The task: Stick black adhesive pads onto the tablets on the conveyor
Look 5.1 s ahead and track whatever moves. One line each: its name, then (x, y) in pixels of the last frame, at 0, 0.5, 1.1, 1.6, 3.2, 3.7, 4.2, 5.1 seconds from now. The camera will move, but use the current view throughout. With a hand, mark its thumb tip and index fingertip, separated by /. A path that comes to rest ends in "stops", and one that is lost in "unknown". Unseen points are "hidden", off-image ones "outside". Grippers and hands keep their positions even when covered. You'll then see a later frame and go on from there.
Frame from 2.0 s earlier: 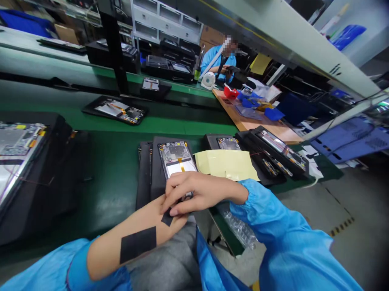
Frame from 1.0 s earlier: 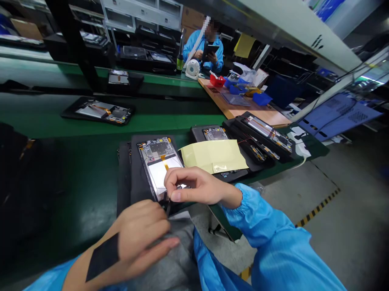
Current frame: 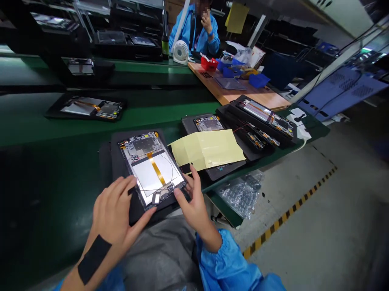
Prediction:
open tablet on black foam sheet: (152, 167) (133, 174) (124, 174) stops
small black adhesive pad: (186, 169) hidden hidden (176, 188) hidden (157, 200) (162, 200) (149, 195)
small black adhesive strip: (131, 190) (40, 227) (93, 232) (139, 212) hidden hidden hidden hidden
left hand: (146, 204)/(135, 181) (103, 215)/(64, 197) (120, 223)/(127, 219) (141, 210)/(155, 203) (129, 215)/(146, 201) unknown
right hand: (175, 190)/(189, 167) (162, 197)/(177, 174) (157, 210)/(165, 185) (174, 190)/(184, 169) (160, 197)/(161, 175) (164, 212)/(151, 197) (168, 214)/(153, 206) (173, 191)/(154, 191)

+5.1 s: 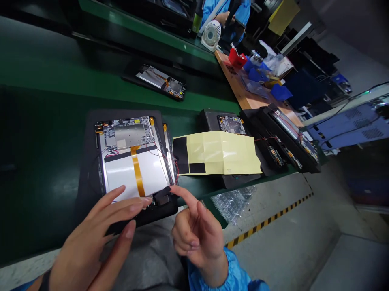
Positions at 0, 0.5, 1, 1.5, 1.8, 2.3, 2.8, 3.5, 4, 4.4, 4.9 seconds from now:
left hand: (127, 221)/(145, 201) (132, 228)/(158, 213) (126, 235)/(155, 226) (130, 228)/(153, 210) (135, 218)/(159, 196) (133, 217)/(156, 199) (126, 202)/(159, 198) (129, 202)/(158, 197) (131, 200)/(158, 193) (125, 217)/(157, 209) (145, 220)/(153, 218)
right hand: (195, 198)/(168, 190) (193, 197)/(171, 189) (196, 199)/(169, 189) (194, 200)/(171, 190) (194, 201)/(173, 190) (196, 200)/(171, 189) (174, 191)/(172, 194) (170, 205)/(164, 190) (170, 214)/(165, 191) (166, 217)/(160, 203) (180, 215)/(175, 195)

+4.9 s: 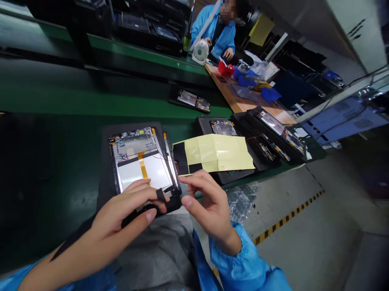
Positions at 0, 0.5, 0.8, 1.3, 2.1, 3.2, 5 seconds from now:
small black adhesive strip: (161, 195) (171, 205) (203, 171) (177, 163) (169, 164) (168, 166) (163, 162)
left hand: (152, 207)/(158, 207) (159, 200)/(166, 203) (166, 162)/(173, 161) (167, 155)/(160, 157) (166, 147)/(157, 150) (168, 154)/(159, 158) (148, 152)/(158, 163)
right hand: (179, 199)/(174, 183) (177, 204)/(177, 210) (196, 175)/(197, 175) (178, 165)/(179, 161) (166, 171)/(170, 162) (174, 170)/(179, 157) (158, 160)/(165, 163)

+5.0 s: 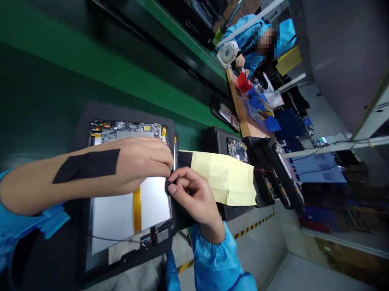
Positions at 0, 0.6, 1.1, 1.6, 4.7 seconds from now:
left hand: (151, 164)/(160, 184) (151, 163)/(162, 184) (152, 163)/(163, 184) (153, 162)/(166, 182) (132, 40)/(130, 42)
right hand: (164, 186)/(169, 183) (169, 185)/(173, 189) (165, 183)/(168, 180) (156, 228)/(163, 185) (231, 58)/(227, 66)

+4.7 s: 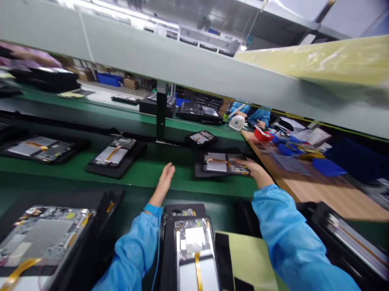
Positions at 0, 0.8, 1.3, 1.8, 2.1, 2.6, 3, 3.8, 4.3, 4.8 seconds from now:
open tablet on black foam sheet: (226, 164) (196, 268) (190, 269) (190, 269) (190, 269) (190, 269) (190, 269) (190, 269) (187, 260) (194, 263)
open tablet on black foam sheet: (114, 152) (114, 152) (114, 152) (114, 152) (114, 152) (114, 152) (114, 152) (114, 152) (114, 152) (150, 156)
left hand: (173, 165)/(172, 163) outside outside outside outside outside outside outside/(207, 274) outside/(151, 289) (150, 164)/(142, 161)
right hand: (231, 152)/(231, 154) (188, 240)/(189, 222) outside outside outside outside outside outside outside/(214, 290) (172, 172)/(174, 171)

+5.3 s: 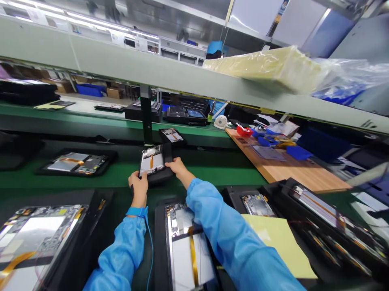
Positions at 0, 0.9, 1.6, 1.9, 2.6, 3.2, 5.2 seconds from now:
open tablet on black foam sheet: (153, 161) (174, 242) stops
left hand: (147, 169)/(141, 168) outside outside/(190, 289) outside/(190, 290) outside/(191, 288) (189, 277)/(198, 290) unknown
right hand: (164, 157)/(167, 157) outside/(205, 274) outside outside outside/(195, 284) outside/(196, 282) outside

